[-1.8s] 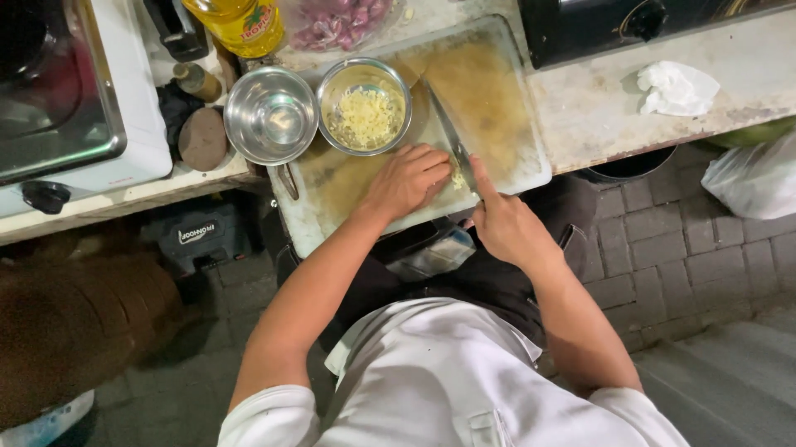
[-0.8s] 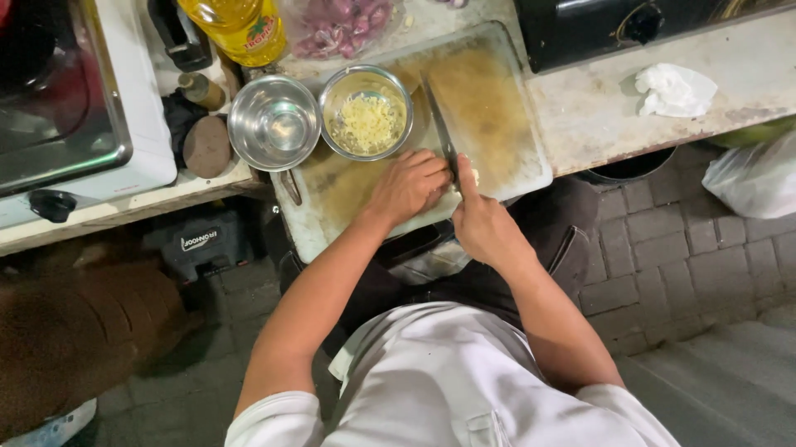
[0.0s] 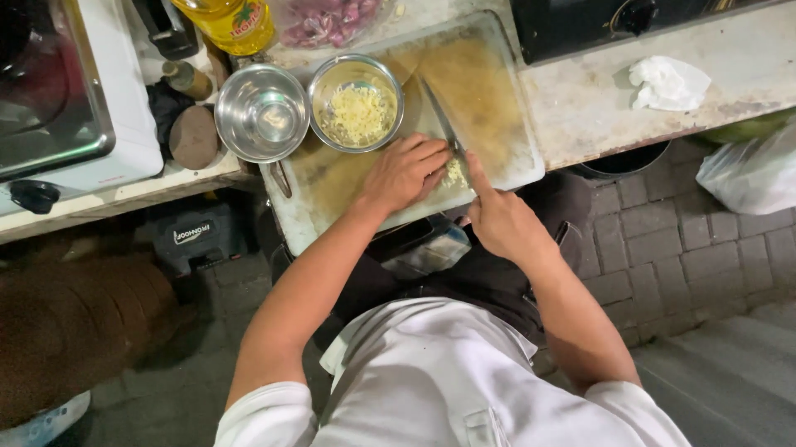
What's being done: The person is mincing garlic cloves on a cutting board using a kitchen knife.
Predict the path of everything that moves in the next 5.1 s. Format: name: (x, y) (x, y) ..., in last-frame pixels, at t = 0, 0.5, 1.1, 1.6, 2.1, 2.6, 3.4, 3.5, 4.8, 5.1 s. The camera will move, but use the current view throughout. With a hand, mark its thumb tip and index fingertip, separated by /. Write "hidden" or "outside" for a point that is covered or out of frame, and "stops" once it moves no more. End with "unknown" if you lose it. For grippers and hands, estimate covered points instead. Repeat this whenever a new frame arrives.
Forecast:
left hand: (448, 167)/(448, 160) (444, 170)/(440, 170) (440, 174)/(432, 178) (445, 184)/(441, 176) (453, 169)/(444, 170) (445, 170)/(438, 173) (444, 170)/(431, 177) (446, 173)/(433, 178) (442, 156)/(443, 153) (442, 158)/(445, 157)
right hand: (479, 208)/(468, 157) (468, 196)/(461, 147) (461, 203)/(457, 151) (488, 190)/(474, 140) (472, 205)/(465, 149) (470, 202)/(461, 150) (467, 205)/(459, 154) (468, 214)/(465, 161) (483, 208)/(473, 156) (469, 202)/(464, 152)

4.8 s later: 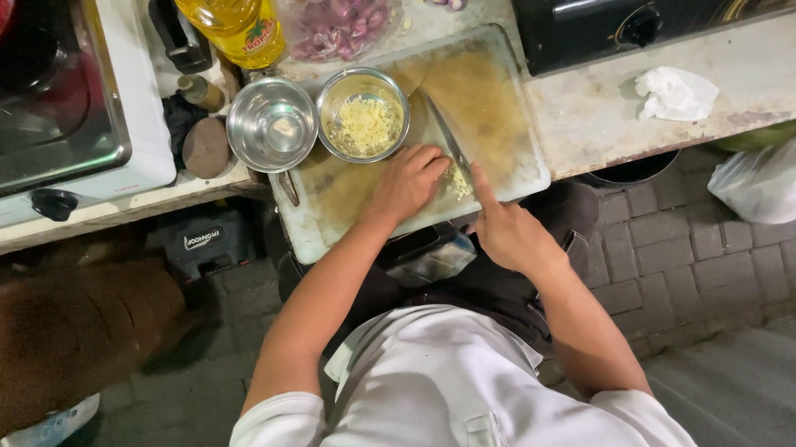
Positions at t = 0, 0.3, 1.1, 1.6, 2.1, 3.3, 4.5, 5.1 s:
black-handled kitchen knife: (459, 156) (450, 148) (441, 149) (440, 148) (455, 159) (470, 156) (378, 95) (371, 64)
left hand: (444, 168)/(446, 165) (445, 171)/(448, 169) (439, 177)/(437, 178) (437, 181)/(438, 174) (437, 168)/(439, 171) (436, 170)/(435, 174) (321, 24)/(330, 2) (382, 56)/(380, 67)
right hand: (484, 220)/(475, 168) (471, 214)/(466, 164) (457, 210)/(459, 161) (459, 207)/(455, 156) (475, 216)/(467, 162) (495, 218)/(490, 169) (432, 154)/(421, 135) (423, 111)/(412, 85)

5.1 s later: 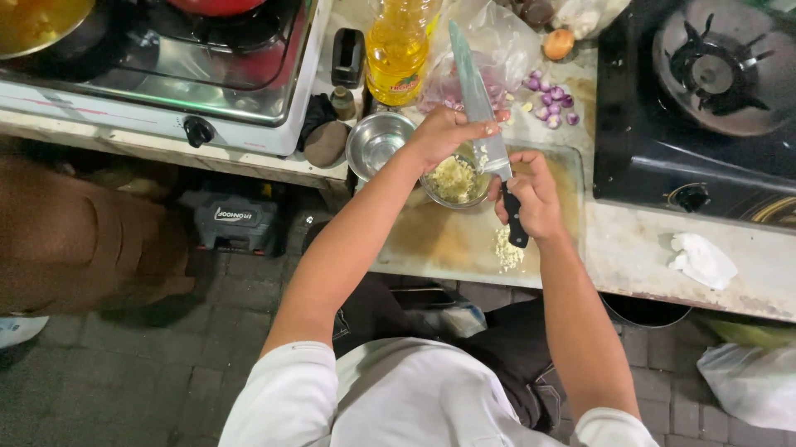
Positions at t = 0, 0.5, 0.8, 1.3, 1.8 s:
black-handled kitchen knife: (488, 132) (489, 137) (487, 143) (537, 137) (485, 150)
left hand: (515, 128)/(502, 136) (510, 158)/(500, 159) (490, 177)/(479, 172) (470, 175)/(461, 165) (482, 130)/(480, 139)
right hand: (512, 180)/(511, 159) (514, 182)/(514, 161) (512, 184)/(514, 164) (552, 189)/(555, 171) (505, 198)/(508, 181)

